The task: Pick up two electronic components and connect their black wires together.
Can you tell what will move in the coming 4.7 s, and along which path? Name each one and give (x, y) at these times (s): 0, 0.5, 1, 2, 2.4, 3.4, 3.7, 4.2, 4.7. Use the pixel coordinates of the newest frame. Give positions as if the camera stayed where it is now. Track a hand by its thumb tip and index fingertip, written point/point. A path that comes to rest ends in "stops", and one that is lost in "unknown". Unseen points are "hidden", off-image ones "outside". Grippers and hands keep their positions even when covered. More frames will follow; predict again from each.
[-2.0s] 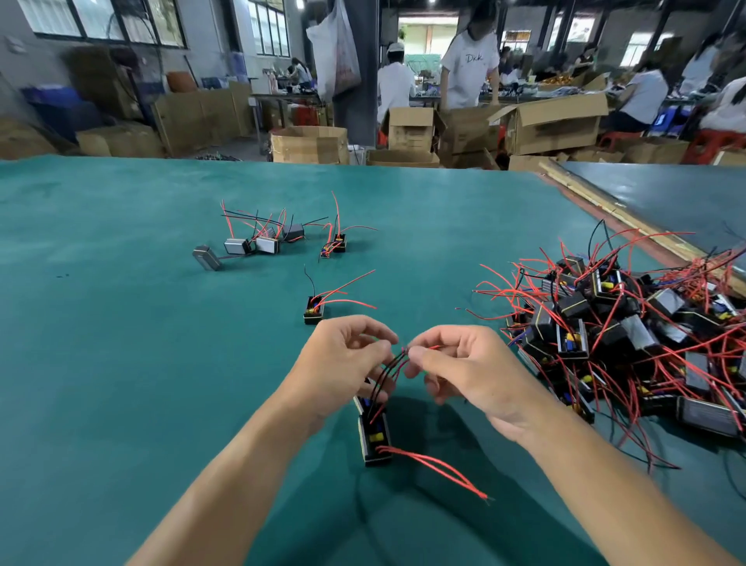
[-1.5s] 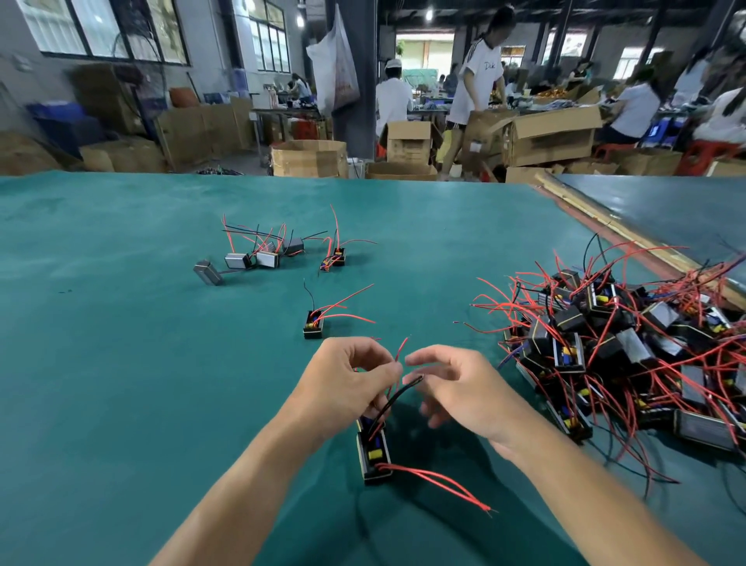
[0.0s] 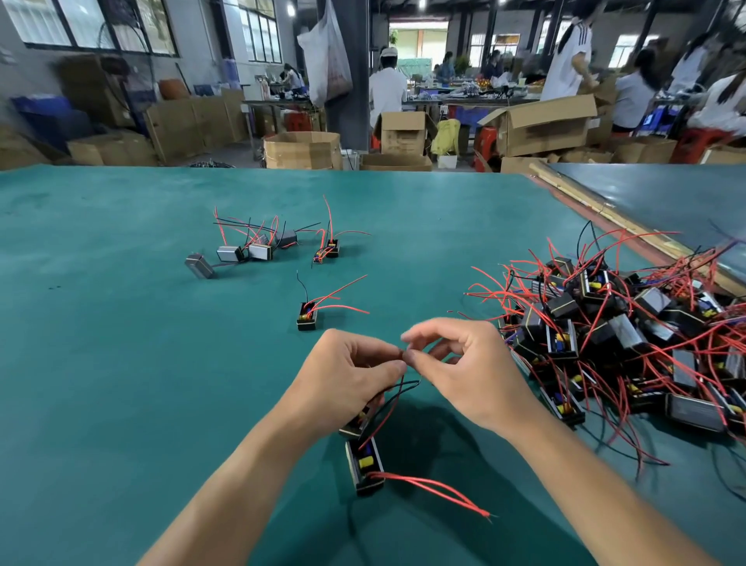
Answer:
black electronic module with red and black wires: (365, 464) (361, 472) (355, 483) (339, 497) (343, 482) (346, 478) (344, 477) (343, 468) (350, 461)
black electronic module with red and black wires: (360, 419) (357, 419) (367, 430) (343, 423) (345, 422) (349, 420) (347, 430) (353, 423) (360, 417)
left hand: (401, 365)/(415, 366) (406, 370)/(411, 371) (404, 380)/(413, 385) (404, 400)/(401, 408) (406, 381)/(411, 393) (399, 370)/(400, 383) (397, 373)/(400, 386) (400, 364)/(404, 373) (401, 352)/(399, 363)
right hand: (405, 353)/(403, 347) (408, 364)/(399, 359) (411, 378)/(417, 390) (398, 394)/(406, 395) (407, 374)/(418, 384) (402, 364)/(399, 368) (402, 373)/(407, 384) (402, 366)/(407, 376) (421, 358)/(413, 367)

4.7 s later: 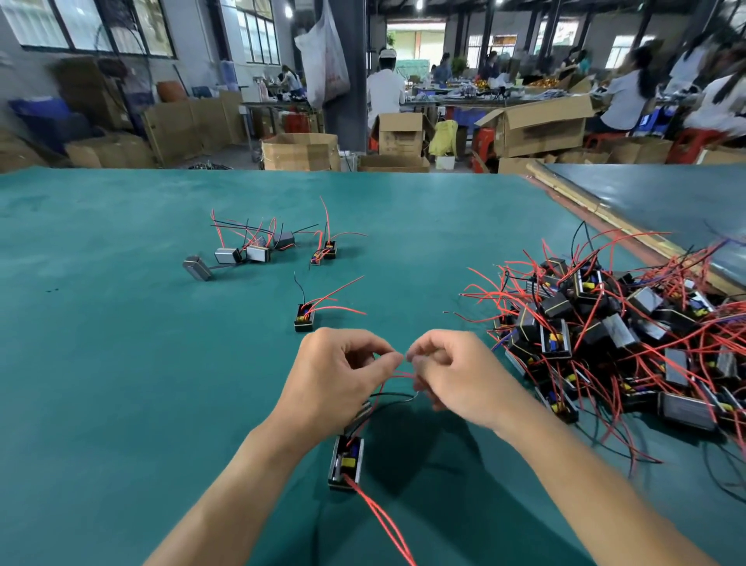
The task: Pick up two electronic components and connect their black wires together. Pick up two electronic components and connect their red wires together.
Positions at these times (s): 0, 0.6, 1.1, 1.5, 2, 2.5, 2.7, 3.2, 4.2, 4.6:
black electronic module with red and black wires: (346, 462) (349, 449) (361, 427) (364, 422) (378, 430) (385, 417) (385, 422) (471, 327) (551, 325) (578, 324)
black electronic module with red and black wires: (356, 418) (342, 407) (343, 401) (346, 402) (345, 402) (354, 409) (358, 418) (425, 318) (528, 344) (567, 353)
black electronic module with red and black wires: (304, 317) (304, 317) (304, 317) (304, 317) (304, 317) (304, 317) (304, 317) (304, 317) (304, 317) (352, 354)
left hand: (396, 354)/(394, 365) (367, 332)/(363, 340) (365, 327)/(354, 329) (374, 332)/(366, 336) (370, 332)/(367, 338) (360, 319)/(353, 324) (366, 324)/(359, 330) (330, 305)/(337, 322) (352, 353)/(319, 311) (353, 360)/(351, 343)
right hand: (416, 359)/(408, 368) (369, 477)/(357, 434) (350, 457)/(343, 398) (347, 445)/(346, 368) (349, 458)/(339, 377) (358, 435)/(350, 389) (350, 435)/(358, 399) (425, 335)/(436, 320) (518, 310)/(519, 260) (415, 364)/(399, 322)

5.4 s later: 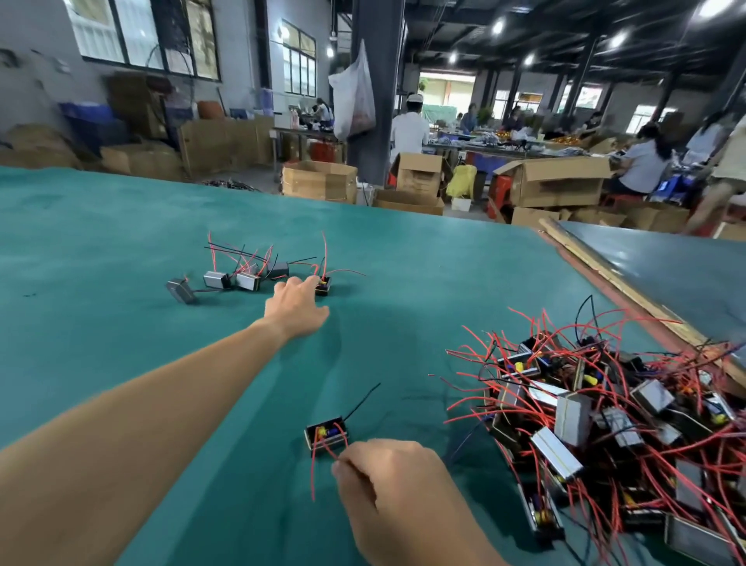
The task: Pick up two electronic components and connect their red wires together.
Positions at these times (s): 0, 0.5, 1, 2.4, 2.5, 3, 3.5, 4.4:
black electronic module with red and black wires: (326, 435) (343, 450) (356, 446) (346, 488) (346, 489) (346, 506) outside (350, 541)
black electronic module with red and black wires: (323, 286) (351, 343) (333, 416) (337, 440) (338, 440) (341, 437) (338, 421) hidden
left hand: (320, 308)/(313, 289) (330, 340)/(324, 329) (294, 428)/(325, 397) (348, 419)/(340, 445) (348, 415)/(349, 427) (322, 441)/(345, 423) (327, 399)/(316, 396) (353, 426)/(373, 429)
right hand: (335, 462)/(348, 466) (383, 430)/(387, 451) (388, 437)/(379, 432) (394, 434)/(412, 473) (388, 429)/(392, 452) (370, 446)/(371, 431) (348, 516)/(319, 491) (364, 440)/(352, 449)

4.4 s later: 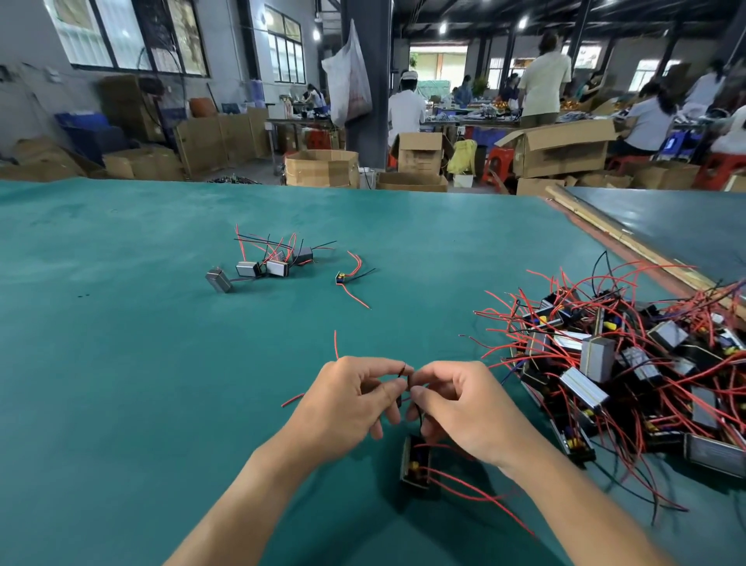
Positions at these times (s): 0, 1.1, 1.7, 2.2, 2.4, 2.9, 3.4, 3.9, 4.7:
black electronic module with red and black wires: hidden hidden (395, 405) (391, 411) (396, 423) (396, 422) (394, 424) (390, 421) (390, 419)
left hand: (401, 379)/(419, 379) (411, 387)/(403, 411) (395, 387)/(402, 387) (397, 372)/(409, 372) (396, 388)/(423, 381) (411, 394)/(417, 393) (408, 392)/(410, 402) (409, 397)/(408, 402) (410, 390)/(409, 399)
right hand: (412, 390)/(403, 397) (416, 384)/(408, 382) (421, 376)/(421, 386) (421, 377)/(419, 383) (419, 377)/(415, 381) (416, 381)/(412, 384) (416, 388)/(404, 383) (414, 387)/(403, 384) (415, 389)/(421, 402)

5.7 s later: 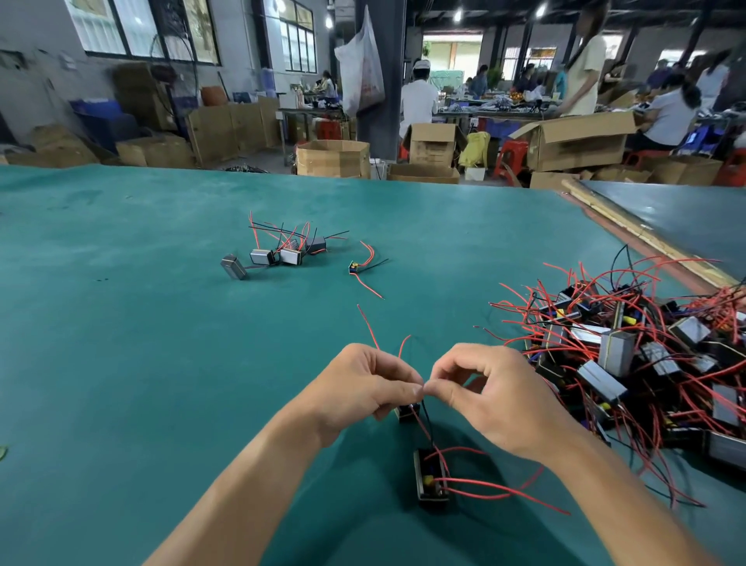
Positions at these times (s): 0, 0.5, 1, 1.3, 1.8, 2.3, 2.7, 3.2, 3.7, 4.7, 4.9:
black electronic module with red and black wires: (430, 476) (429, 471) (426, 480) (424, 478) (425, 474) (425, 467) (420, 477) (416, 467) (411, 462) (424, 443) (424, 443)
black electronic module with red and black wires: (408, 410) (402, 408) (408, 408) (411, 408) (409, 408) (409, 402) (407, 402) (405, 403) (402, 394) (396, 378) (393, 386)
left hand: (418, 396)/(423, 399) (422, 384)/(423, 394) (431, 391)/(434, 397) (428, 387)/(431, 397) (429, 388)/(433, 397) (425, 381)/(429, 391) (429, 389)/(432, 400) (420, 376)/(416, 391) (410, 370)/(410, 378) (394, 344)/(401, 340) (391, 353)/(398, 352)
right hand: (421, 386)/(432, 394) (424, 373)/(429, 387) (433, 392)/(440, 405) (434, 387)/(436, 398) (431, 385)/(443, 401) (432, 381)/(434, 386) (432, 392)/(438, 404) (437, 455)/(425, 443) (420, 445)/(420, 437) (470, 395)/(450, 354) (472, 379)/(463, 351)

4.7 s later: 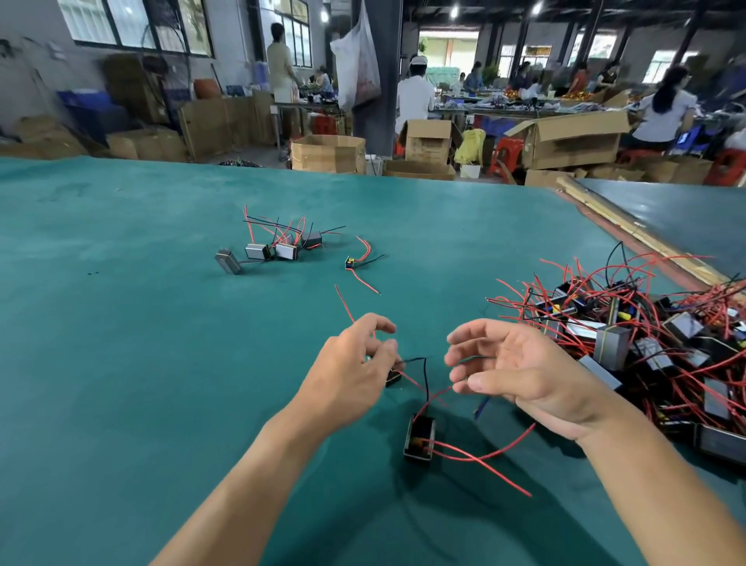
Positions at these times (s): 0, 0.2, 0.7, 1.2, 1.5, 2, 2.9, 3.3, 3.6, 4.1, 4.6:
black electronic module with red and black wires: (420, 438) (420, 438) (417, 448) (421, 442) (421, 442) (419, 446) (425, 456) (426, 452) (425, 453) stops
black electronic module with red and black wires: (393, 373) (390, 381) (382, 396) (373, 413) (362, 427) (372, 433) (371, 444) (367, 444) (364, 448) stops
left hand: (391, 339)/(398, 335) (388, 348)/(396, 347) (414, 429)/(420, 418) (394, 368)/(405, 368) (393, 371)/(416, 349) (421, 377)/(434, 363) (431, 386)/(439, 390) (429, 383)/(429, 406) (429, 392)/(410, 423) (427, 396)/(419, 414) (427, 393)/(427, 409)
right hand: (467, 390)/(448, 349) (469, 374)/(461, 346) (460, 379)/(451, 362) (462, 395)/(456, 396) (468, 431)/(473, 442) (454, 391)/(448, 396) (427, 384)/(441, 388) (440, 377)/(446, 385) (439, 376)/(441, 382) (436, 374)/(436, 382) (434, 383)/(447, 403)

